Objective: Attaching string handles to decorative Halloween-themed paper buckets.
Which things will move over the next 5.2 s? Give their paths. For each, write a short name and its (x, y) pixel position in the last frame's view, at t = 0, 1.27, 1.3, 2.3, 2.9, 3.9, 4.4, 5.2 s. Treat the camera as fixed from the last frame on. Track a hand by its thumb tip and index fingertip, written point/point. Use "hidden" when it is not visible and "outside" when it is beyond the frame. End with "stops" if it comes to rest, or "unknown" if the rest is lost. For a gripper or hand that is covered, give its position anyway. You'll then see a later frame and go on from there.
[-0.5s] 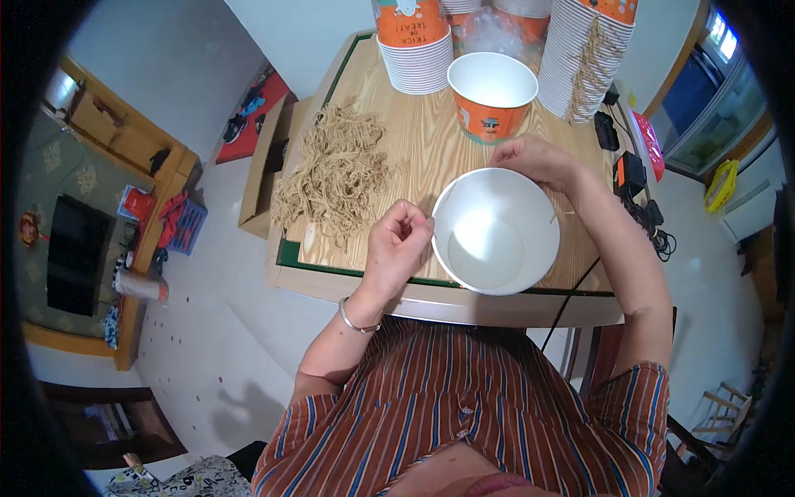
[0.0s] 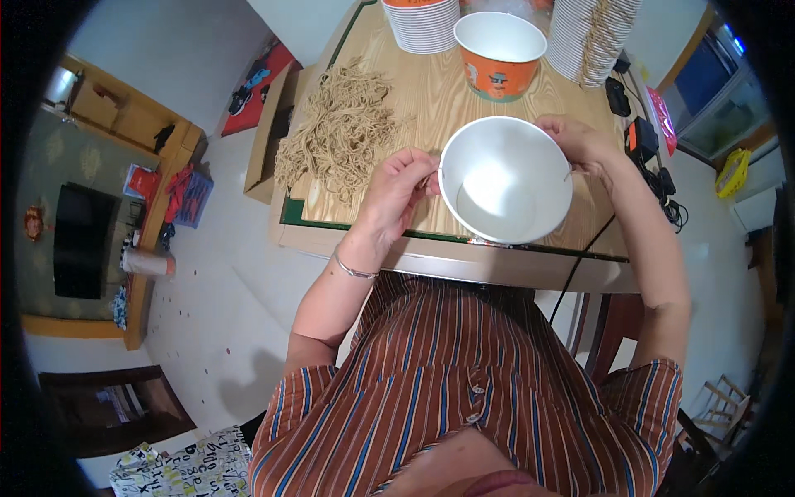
orange Halloween paper bucket with string handle: (506, 181) (555, 135) (558, 133) hidden hidden hidden hidden outside
left hand: (426, 161)/(427, 168) (487, 118)/(485, 114) (490, 112)/(487, 108) unknown
right hand: (523, 132)/(525, 142) (610, 132)/(629, 136) (615, 131)/(632, 135) unknown

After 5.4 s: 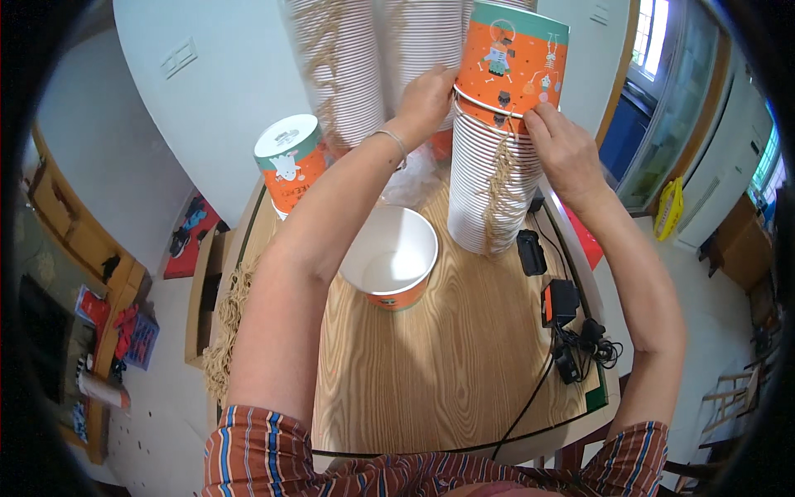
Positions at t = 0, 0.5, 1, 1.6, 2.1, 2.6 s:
left hand: (453, 85)/(463, 77) (445, 94)/(451, 87) (420, 101)/(421, 91) (451, 107)/(448, 119) stops

